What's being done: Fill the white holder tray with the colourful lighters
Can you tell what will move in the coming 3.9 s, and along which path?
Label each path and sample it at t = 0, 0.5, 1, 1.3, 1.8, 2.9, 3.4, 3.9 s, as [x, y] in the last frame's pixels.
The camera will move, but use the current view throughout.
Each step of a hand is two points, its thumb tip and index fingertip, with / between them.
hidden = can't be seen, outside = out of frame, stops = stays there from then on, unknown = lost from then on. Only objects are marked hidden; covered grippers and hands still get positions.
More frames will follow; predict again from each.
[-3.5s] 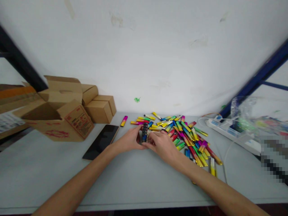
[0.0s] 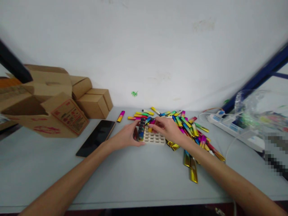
blue and gold lighter: [186, 158] [186, 158] [186, 158] [186, 158] [171, 157] [171, 130] [175, 128] [172, 128]
right hand: [149, 125]/[156, 130] [147, 126]/[150, 128] [180, 141]/[173, 140] [190, 156]/[180, 157] [178, 141]/[174, 143] [170, 126]/[166, 122] [173, 118]/[176, 134] [171, 118]/[164, 130]

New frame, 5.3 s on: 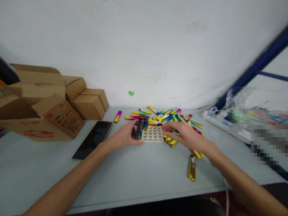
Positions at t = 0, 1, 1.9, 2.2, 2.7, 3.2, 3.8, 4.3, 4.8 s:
silver and gold lighter: [192, 168] [178, 123] [175, 121] [169, 123] [160, 126] [146, 129] stops
left hand: [144, 143]/[140, 124] [144, 143]/[140, 125] [144, 142]/[140, 124] [144, 142]/[140, 125] [144, 143]/[140, 127] [144, 143]/[141, 128] stops
right hand: [163, 134]/[161, 132] [174, 124]/[173, 125] [170, 118]/[175, 129] [166, 120]/[173, 128] [158, 124]/[157, 127] [145, 129]/[146, 125] [146, 131]/[145, 124] [130, 110]/[126, 110] [136, 122]/[135, 122]

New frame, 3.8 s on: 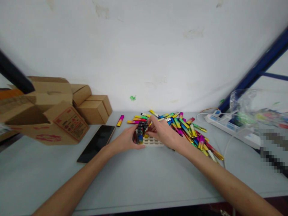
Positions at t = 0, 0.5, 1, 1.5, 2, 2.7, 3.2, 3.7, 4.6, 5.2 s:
magenta and gold lighter: [134, 122] [134, 122] [139, 124] [153, 113] [173, 118] [177, 126] [177, 129] [166, 136] [149, 134] [147, 136]
right hand: [148, 135]/[147, 127] [132, 114]/[129, 114] [138, 125]/[138, 125] [153, 109]/[153, 109] [175, 120]/[177, 121] [176, 118]/[176, 132] [174, 121]/[177, 134] [163, 133]/[162, 135] [147, 137]/[145, 134] [145, 141]/[148, 133]

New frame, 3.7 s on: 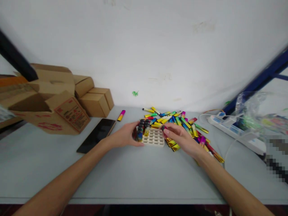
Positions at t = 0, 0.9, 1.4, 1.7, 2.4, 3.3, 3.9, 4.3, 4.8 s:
magenta and gold lighter: [166, 133] [149, 130] [147, 132] stops
silver and gold lighter: hidden hidden hidden [162, 119] [165, 122] [175, 125] [175, 124] [174, 126] [172, 127]
right hand: [164, 130]/[162, 132] [147, 133]/[145, 130] [144, 136]/[148, 129] [163, 123]/[162, 119] [163, 126]/[162, 126] [174, 115]/[171, 114] [172, 115]/[172, 124] [168, 118]/[173, 126] [168, 117]/[169, 125]

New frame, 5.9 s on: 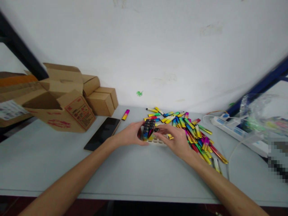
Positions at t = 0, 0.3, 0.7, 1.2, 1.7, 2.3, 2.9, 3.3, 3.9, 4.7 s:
red and gold lighter: hidden hidden hidden [163, 129] [163, 128] [174, 127] [179, 125] [179, 126] [163, 130] [155, 128]
right hand: [154, 135]/[154, 131] [150, 138]/[152, 136] [161, 127]/[162, 128] [170, 131]/[167, 127] [164, 129]/[162, 129] [175, 119]/[172, 117] [170, 122]/[171, 124] [169, 124]/[171, 123] [161, 128]/[162, 134] [154, 129]/[154, 130]

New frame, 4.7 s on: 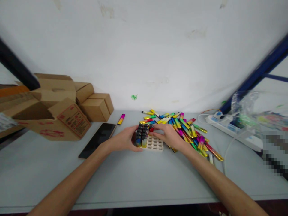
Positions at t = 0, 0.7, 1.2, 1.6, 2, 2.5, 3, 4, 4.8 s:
silver and gold lighter: [155, 126] [156, 125] [165, 124] [170, 122] [172, 124] [168, 125] [157, 132] [152, 132] [151, 133]
right hand: [150, 132]/[150, 133] [157, 127]/[154, 126] [166, 121]/[165, 116] [172, 116]/[166, 122] [171, 117]/[174, 129] [169, 117]/[161, 124] [157, 131]/[158, 126] [151, 134]/[156, 135] [154, 128]/[148, 125]

